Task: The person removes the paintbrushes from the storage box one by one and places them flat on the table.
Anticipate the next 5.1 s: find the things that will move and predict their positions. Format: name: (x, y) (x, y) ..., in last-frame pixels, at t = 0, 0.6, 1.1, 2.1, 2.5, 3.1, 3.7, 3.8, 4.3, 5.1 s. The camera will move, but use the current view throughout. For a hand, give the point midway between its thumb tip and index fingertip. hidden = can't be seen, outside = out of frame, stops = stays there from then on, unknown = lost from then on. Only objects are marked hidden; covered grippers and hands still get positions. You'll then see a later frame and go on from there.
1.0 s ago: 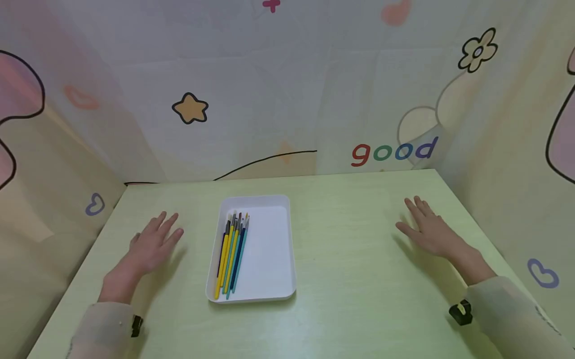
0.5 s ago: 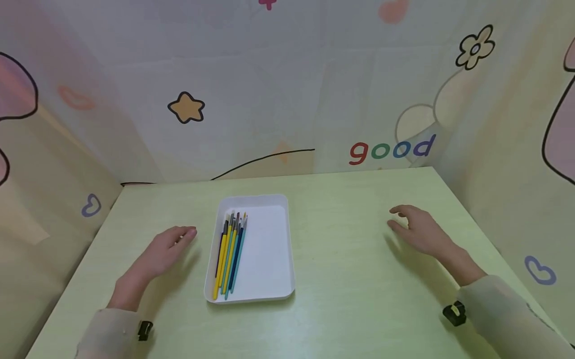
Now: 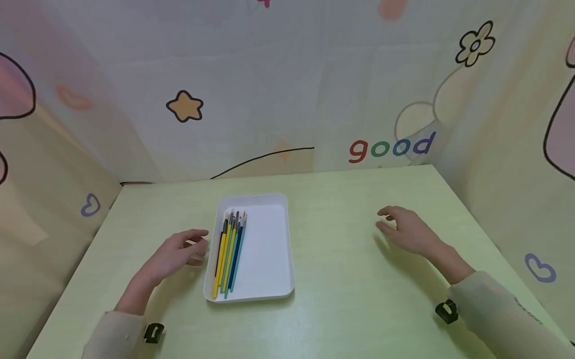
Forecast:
white plastic tray: (251, 247) (251, 248) (254, 247) (270, 244) stops
dark blue paintbrush: (236, 251) (236, 251) (236, 251) (236, 251) (236, 251) (236, 251) (255, 244) (255, 244) (247, 248) (247, 241)
left hand: (217, 233) (223, 240) (226, 240) (240, 238) stops
right hand: (374, 217) (367, 218) (354, 215) (315, 212) (285, 225) (268, 232) (258, 231) (258, 231) (250, 234) (248, 234)

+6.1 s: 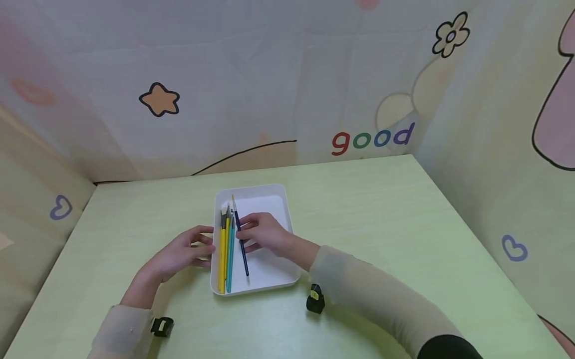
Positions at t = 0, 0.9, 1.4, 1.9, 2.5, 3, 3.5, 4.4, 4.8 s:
dark blue paintbrush: (241, 236) (266, 233) (283, 230) (295, 232) (298, 234) stops
right hand: (243, 226) (267, 223) (283, 219) (293, 221) (298, 225) (299, 225) (300, 225) (299, 225) (297, 217)

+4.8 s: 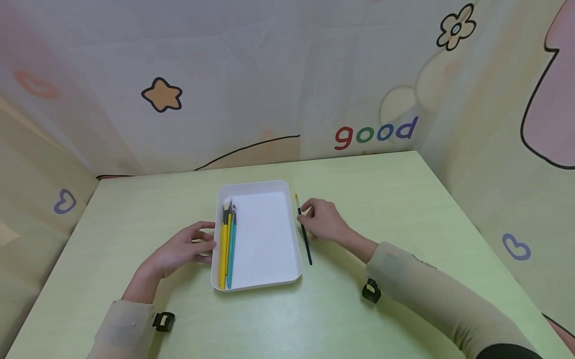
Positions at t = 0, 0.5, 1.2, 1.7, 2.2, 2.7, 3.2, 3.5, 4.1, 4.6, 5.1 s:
right hand: (302, 213) (290, 204) (269, 217) (256, 228) (246, 228) (240, 228) (235, 231) (234, 233) (233, 235) (236, 233) (240, 229)

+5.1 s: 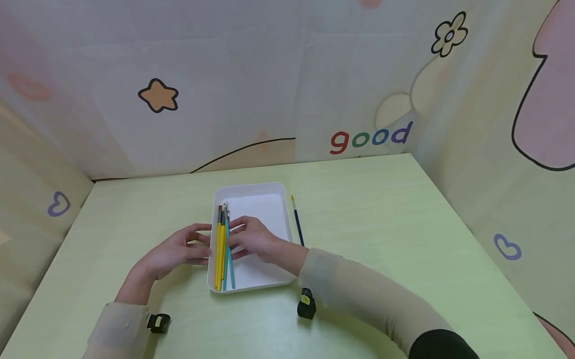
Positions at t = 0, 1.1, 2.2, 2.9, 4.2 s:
teal paintbrush: (229, 246) (274, 254) (303, 244) (321, 240) (327, 239)
right hand: (233, 231) (273, 236) (300, 228) (317, 224) (323, 227)

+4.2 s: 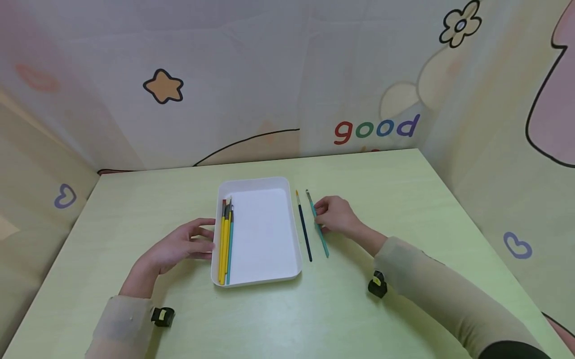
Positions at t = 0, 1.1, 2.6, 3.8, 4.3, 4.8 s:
right hand: (316, 212) (315, 207) (261, 218) (240, 226) stops

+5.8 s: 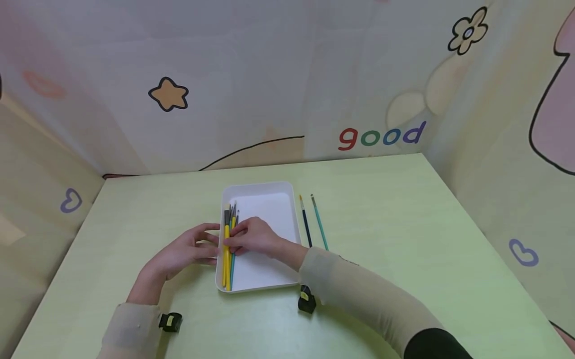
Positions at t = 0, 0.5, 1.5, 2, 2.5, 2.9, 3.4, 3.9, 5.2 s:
thick yellow paintbrush: (227, 243) (225, 244) (243, 240) (263, 237) (285, 228) (305, 224) (323, 225) (328, 225) (332, 225)
right hand: (233, 237) (231, 239) (247, 230) (265, 226) (286, 219) (306, 215) (321, 216) (325, 218) (329, 207)

